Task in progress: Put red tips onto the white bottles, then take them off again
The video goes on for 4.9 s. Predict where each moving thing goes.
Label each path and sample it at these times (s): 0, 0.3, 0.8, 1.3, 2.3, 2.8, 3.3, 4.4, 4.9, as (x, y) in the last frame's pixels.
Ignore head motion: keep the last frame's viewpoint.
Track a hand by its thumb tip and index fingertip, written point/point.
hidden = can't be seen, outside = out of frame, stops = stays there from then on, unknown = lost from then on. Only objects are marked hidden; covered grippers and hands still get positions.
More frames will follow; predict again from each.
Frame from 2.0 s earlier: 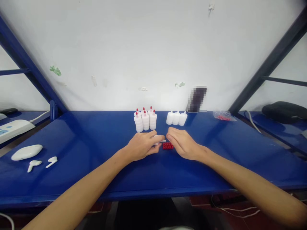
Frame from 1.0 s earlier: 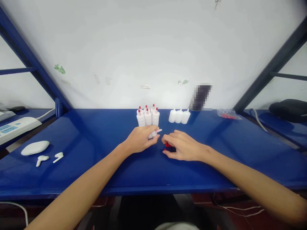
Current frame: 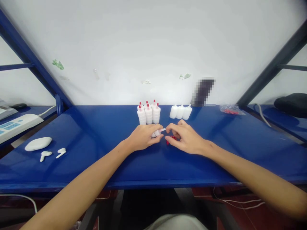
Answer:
white nozzle cap: (158, 133) (164, 131) (174, 120) stops
white nozzle cap: hidden (156, 135) (151, 125) (162, 134) (150, 127) (151, 127) (152, 129) (155, 133) (157, 134)
small red tip: hidden hidden (155, 120) (168, 130) (173, 151) (170, 145) stops
left hand: (162, 136)/(162, 131) (167, 141)/(165, 127) (154, 127)/(155, 129) (167, 136)/(164, 132) (155, 128)/(156, 125) (156, 129)/(157, 127) (157, 131)/(156, 130) (160, 135)/(158, 134) (162, 138)/(158, 133)
right hand: (166, 139)/(168, 136) (169, 132)/(170, 134) (176, 118)/(178, 123) (166, 133)/(169, 135) (174, 154)/(177, 152) (171, 147)/(180, 140) (171, 146)/(176, 137) (172, 145)/(170, 138) (172, 145)/(170, 138)

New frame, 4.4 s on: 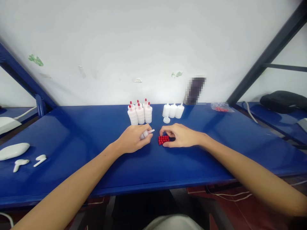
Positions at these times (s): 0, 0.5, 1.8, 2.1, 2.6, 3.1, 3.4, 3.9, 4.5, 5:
white nozzle cap: (146, 134) (148, 134) (170, 111) (168, 113) (167, 116) stops
white nozzle cap: hidden hidden hidden hidden hidden hidden (148, 126) (157, 129) (146, 132) (148, 134)
small red tip: hidden hidden hidden hidden hidden hidden (154, 125) (162, 126) (164, 138) (166, 149)
right hand: (164, 146)/(162, 138) (165, 145)/(162, 138) (172, 109)/(172, 112) (169, 111)/(171, 113) (169, 113)/(168, 113) (171, 121)/(166, 120) (172, 121)/(165, 119) (159, 130)/(164, 132) (170, 136)/(174, 139) (167, 154)/(169, 153)

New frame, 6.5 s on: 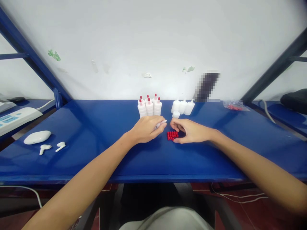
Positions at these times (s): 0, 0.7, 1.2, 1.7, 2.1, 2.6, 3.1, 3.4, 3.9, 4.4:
white nozzle cap: (160, 124) (157, 124) (164, 126) (180, 107) (177, 110) stops
small red tip: hidden hidden hidden (163, 125) (167, 126) (166, 122) (172, 131) (175, 136) (181, 144) (181, 143)
left hand: (165, 124)/(163, 126) (162, 123)/(162, 125) (172, 132)/(169, 123) (160, 123)/(160, 126) (165, 123)/(166, 125) (165, 119)/(165, 121) (164, 125)/(167, 123) (161, 122)/(164, 116) (162, 125)/(165, 120) (162, 125)/(165, 121)
right hand: (175, 141)/(176, 132) (175, 141)/(171, 131) (172, 123)/(173, 128) (184, 107)/(183, 108) (182, 107)/(180, 108) (166, 127)/(170, 128) (182, 114)/(183, 123) (178, 127)/(181, 130) (182, 148)/(188, 147) (183, 145)/(186, 132)

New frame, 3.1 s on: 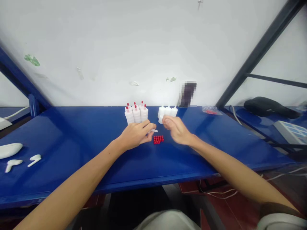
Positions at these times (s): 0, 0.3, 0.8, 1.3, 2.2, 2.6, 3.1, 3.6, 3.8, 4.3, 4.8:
white nozzle cap: (153, 130) (147, 125) (146, 128) (146, 129) (147, 130) (147, 131) (151, 133) (151, 132) (151, 132) (165, 113) (163, 115)
small red tip: (157, 136) (160, 141) (166, 148) (166, 147) (162, 147) (161, 146) (161, 144) stops
left hand: (150, 131)/(153, 129) (147, 128)/(150, 122) (148, 130)/(151, 126) (149, 131)/(151, 127) (149, 132)/(151, 128) (150, 133)/(151, 130) (153, 135)/(154, 133) (157, 137)/(154, 132) (157, 136)/(155, 130) (140, 125)/(144, 128) (153, 134)/(154, 130)
right hand: (164, 121)/(167, 129) (162, 133)/(165, 135) (167, 152)/(172, 150) (168, 149)/(170, 136) (165, 149)/(163, 137) (163, 151)/(162, 137) (162, 147)/(161, 136) (158, 138)/(159, 134) (157, 130)/(158, 133) (168, 110)/(170, 113) (165, 112)/(165, 111)

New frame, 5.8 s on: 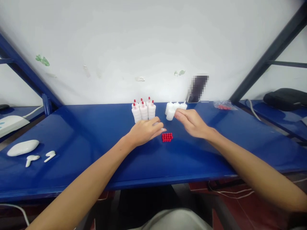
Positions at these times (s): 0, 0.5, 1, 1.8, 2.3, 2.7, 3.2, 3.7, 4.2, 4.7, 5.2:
white nozzle cap: (162, 130) (153, 126) (152, 127) (150, 126) (150, 126) (150, 127) (155, 128) (162, 126) (171, 107) stops
white nozzle cap: (136, 109) (136, 109) (136, 109) (136, 109) (136, 109) (136, 109) (136, 109) (136, 109) (136, 109) (134, 114) (156, 128)
stack of white nozzle caps: (138, 118) (138, 118) (138, 118) (138, 118) (138, 118) (138, 118) (138, 118) (138, 118) (138, 118) (135, 122) (152, 131)
small red tip: (134, 105) (134, 105) (134, 105) (134, 105) (134, 105) (134, 105) (134, 105) (134, 105) (134, 105) (133, 109) (162, 124)
left hand: (164, 131)/(160, 129) (158, 125)/(151, 131) (158, 126)/(152, 132) (156, 125)/(150, 131) (156, 125)/(149, 131) (157, 126)/(150, 131) (161, 130)/(160, 125) (164, 131)/(166, 114) (136, 109)/(133, 106) (139, 115)/(137, 113) (159, 131)/(160, 126)
right hand: (173, 116)/(179, 124) (175, 135)/(186, 137) (178, 145)/(180, 143) (175, 142)/(178, 141) (175, 142)/(178, 141) (174, 140)/(179, 141) (175, 126)/(174, 128) (167, 121)/(170, 127) (174, 105)/(176, 110) (175, 103)/(179, 111) (163, 125)/(166, 127)

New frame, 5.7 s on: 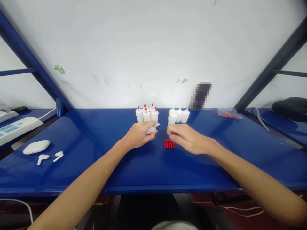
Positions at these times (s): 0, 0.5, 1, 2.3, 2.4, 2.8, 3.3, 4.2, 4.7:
white nozzle cap: (153, 128) (153, 128) (152, 129) (173, 125) (180, 122) (179, 123) stops
stack of white nozzle caps: (150, 131) (150, 131) (149, 132) (154, 132) (153, 131) (155, 128) (158, 133) (151, 131) (151, 132)
small red tip: (164, 137) (164, 145) (164, 153) (165, 149) stops
small red tip: hidden hidden hidden (157, 129) (156, 129) (156, 125) (164, 130) (168, 146) (170, 156)
left hand: (156, 132)/(158, 127) (157, 132)/(156, 130) (156, 132)/(156, 129) (160, 135)/(158, 128) (157, 131)/(153, 134) (154, 129)/(155, 129) (160, 135)/(161, 132) (154, 132)/(158, 129) (156, 132)/(158, 130)
right hand: (169, 136)/(176, 141) (164, 156)/(171, 155) (165, 155)/(170, 148) (176, 122)/(178, 128) (182, 119)/(184, 125) (180, 117)/(183, 120) (164, 136)/(165, 135) (169, 140)/(174, 144) (171, 158)/(177, 156)

